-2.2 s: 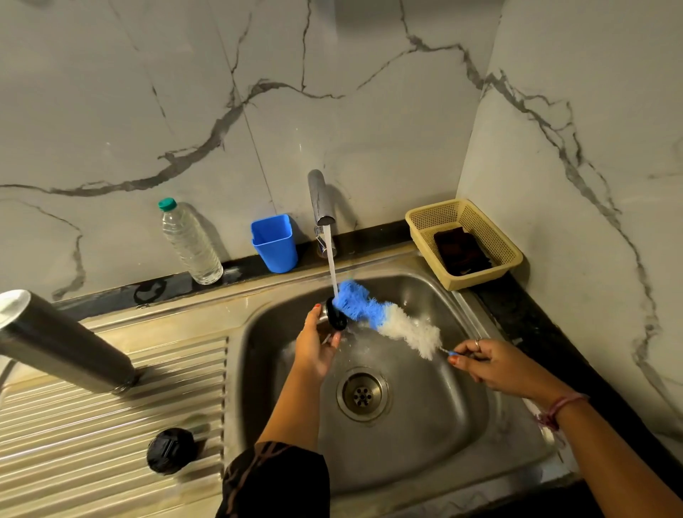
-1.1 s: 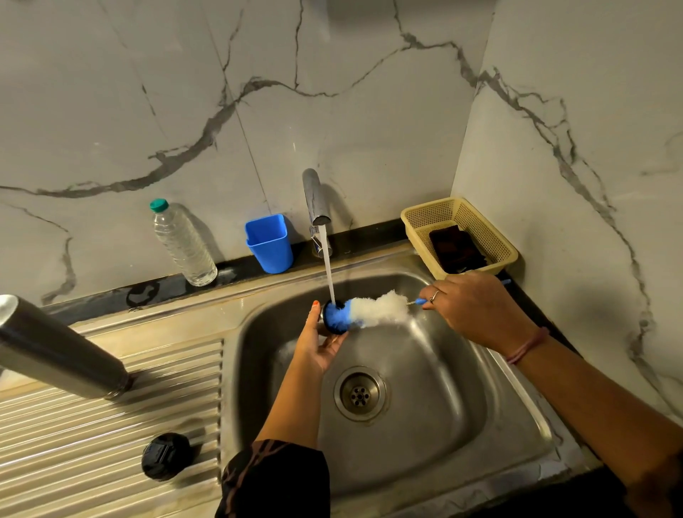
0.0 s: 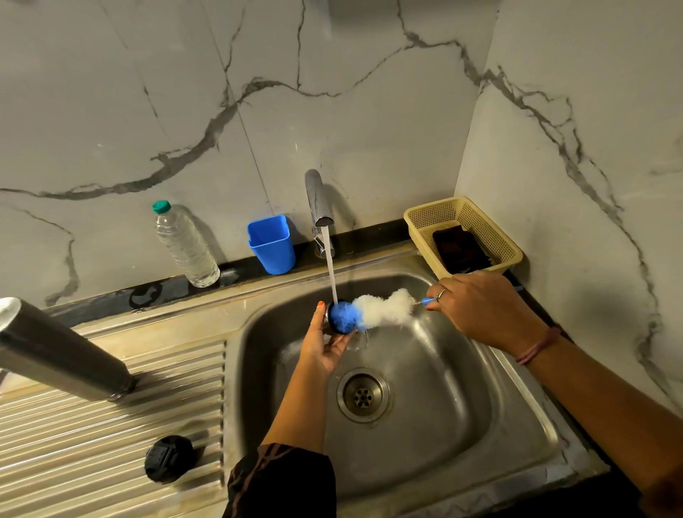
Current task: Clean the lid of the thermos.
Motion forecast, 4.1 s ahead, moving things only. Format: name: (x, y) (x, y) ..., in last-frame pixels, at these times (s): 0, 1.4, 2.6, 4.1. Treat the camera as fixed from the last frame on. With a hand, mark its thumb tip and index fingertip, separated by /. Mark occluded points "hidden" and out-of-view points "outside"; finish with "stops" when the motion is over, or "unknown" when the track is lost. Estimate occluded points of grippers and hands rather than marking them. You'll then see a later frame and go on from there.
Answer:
steel thermos lid with black interior: (331, 318) (335, 333) (335, 325) (332, 325)
blue and white bottle brush: (384, 309) (390, 334) (385, 336) (380, 335)
right hand: (441, 306)/(444, 297) (430, 358)/(421, 340) (421, 366)/(410, 338) (419, 364)/(411, 333)

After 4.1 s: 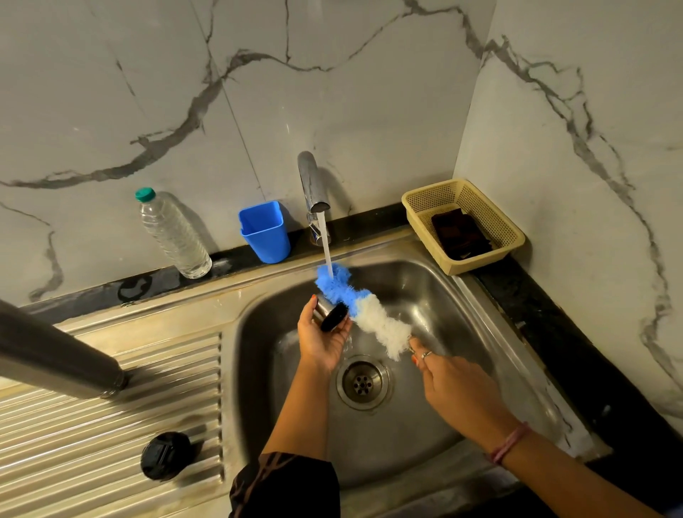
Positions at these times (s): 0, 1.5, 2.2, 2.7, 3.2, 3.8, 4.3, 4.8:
right hand: (421, 352)/(412, 321) (420, 343)/(406, 312) (420, 338)/(405, 311) (425, 343)/(411, 317) (420, 343)/(408, 315) (417, 344)/(406, 315) (420, 341)/(403, 311) (422, 336)/(405, 306)

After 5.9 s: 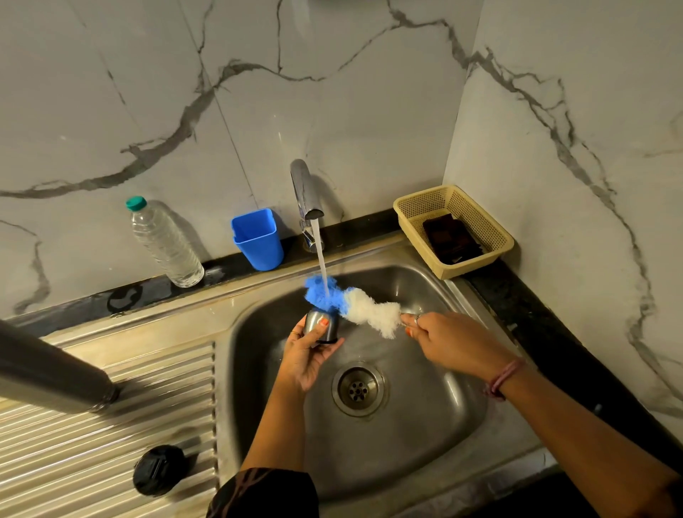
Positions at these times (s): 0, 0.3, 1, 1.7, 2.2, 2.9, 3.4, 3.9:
steel thermos lid with black interior: (321, 326) (319, 324) (323, 317) (314, 320) (313, 319) (319, 315) (334, 314) (331, 318)
blue and white bottle brush: (371, 312) (379, 316) (378, 315) (363, 319) (368, 323) (353, 310) (402, 307) (397, 311)
left hand: (325, 323)/(319, 314) (326, 324)/(315, 313) (340, 320)/(323, 305) (339, 324)/(320, 310) (337, 326)/(322, 312) (343, 320)/(323, 307) (336, 296)/(335, 309) (318, 301)/(333, 313)
right hand: (407, 323)/(396, 318) (424, 324)/(408, 322) (418, 319)/(404, 314) (410, 335)/(402, 337) (412, 324)/(413, 340) (394, 319)/(373, 299) (434, 327)/(433, 332) (427, 333)/(421, 319)

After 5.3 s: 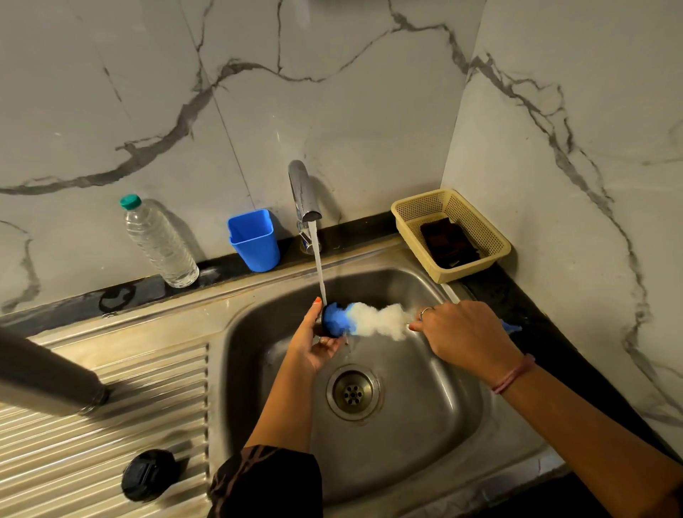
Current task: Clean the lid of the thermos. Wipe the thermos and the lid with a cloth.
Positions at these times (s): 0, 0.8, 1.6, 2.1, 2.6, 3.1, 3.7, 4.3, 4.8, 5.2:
steel thermos lid with black interior: (326, 320) (332, 325) (324, 308) (326, 272) (334, 271) (329, 293) (310, 332) (275, 359) (196, 354) (178, 365)
blue and white bottle brush: (379, 320) (437, 311) (415, 291) (418, 286) (419, 288) (414, 295) (390, 324) (358, 361) (333, 364) (323, 365)
left hand: (325, 302)/(333, 315) (328, 312)/(332, 321) (338, 326)/(306, 284) (336, 290)/(305, 243) (345, 282)/(311, 236) (339, 300)/(299, 276) (317, 336)/(274, 326) (279, 373)/(238, 343) (201, 371)/(168, 333) (180, 377)/(152, 347)
right hand: (410, 314)/(423, 318) (472, 315)/(481, 320) (448, 307)/(455, 309) (451, 306)/(458, 307) (452, 306)/(458, 305) (448, 313)/(450, 314) (428, 348)/(432, 349) (393, 387)/(397, 385) (379, 406)/(374, 394) (366, 395)/(363, 385)

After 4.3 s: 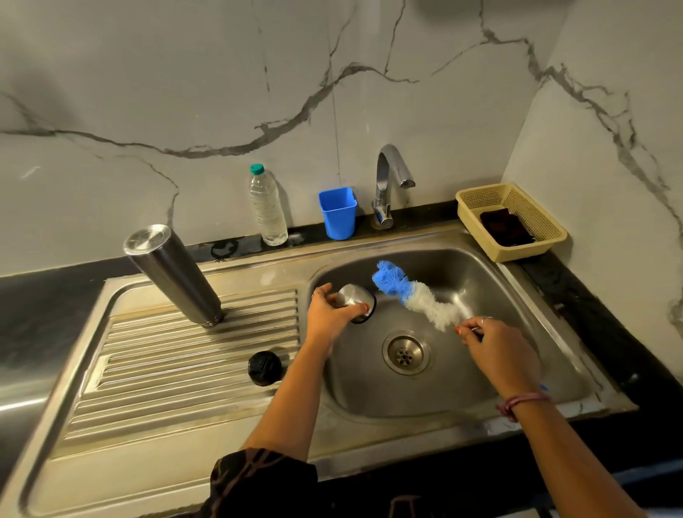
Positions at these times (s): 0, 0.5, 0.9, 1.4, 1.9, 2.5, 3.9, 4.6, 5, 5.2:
steel thermos lid with black interior: (356, 302) (292, 293) (274, 302) stops
blue and white bottle brush: (430, 305) (406, 310) (401, 309) (420, 287) (433, 307) (421, 318) (422, 317) (393, 284) (374, 246) (374, 228)
left hand: (365, 308)/(329, 286) (301, 303)/(275, 273) (281, 308)/(258, 284) (319, 305)/(304, 282) (362, 346)/(355, 332) (386, 349)/(378, 337) (363, 324)/(362, 316) (375, 272)/(368, 273) (354, 245)/(351, 244) (351, 234)/(357, 233)
right hand: (459, 326)/(461, 328) (444, 344)/(438, 338) (435, 332)/(430, 327) (460, 329)/(463, 327) (471, 344)/(471, 342) (461, 350)/(457, 371) (475, 344)/(476, 346) (461, 321)/(467, 309) (453, 258)/(444, 262) (449, 212)/(446, 214)

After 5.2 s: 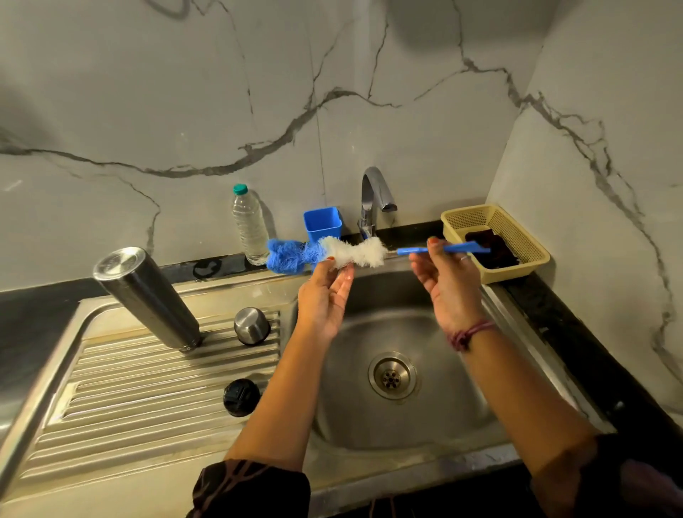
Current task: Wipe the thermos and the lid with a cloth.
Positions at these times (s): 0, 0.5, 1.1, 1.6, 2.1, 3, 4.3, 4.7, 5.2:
blue and white bottle brush: (355, 252) (337, 168) (329, 174) (329, 185) (322, 190) (300, 195) stops
left hand: (332, 259)/(339, 257) (318, 320)/(319, 316) (316, 347)/(320, 346) (317, 350)/(320, 348) (315, 351)/(319, 346) (318, 353)/(321, 348) (243, 350)/(247, 345) (169, 307)/(174, 293) (165, 268)/(113, 239)
right hand: (430, 238)/(427, 240) (387, 108)/(390, 112) (347, 111)/(352, 115) (330, 128)/(333, 119) (314, 142)/(318, 125) (319, 156)/(327, 139) (326, 273)/(330, 261) (314, 299)/(315, 288) (315, 299)/(315, 290)

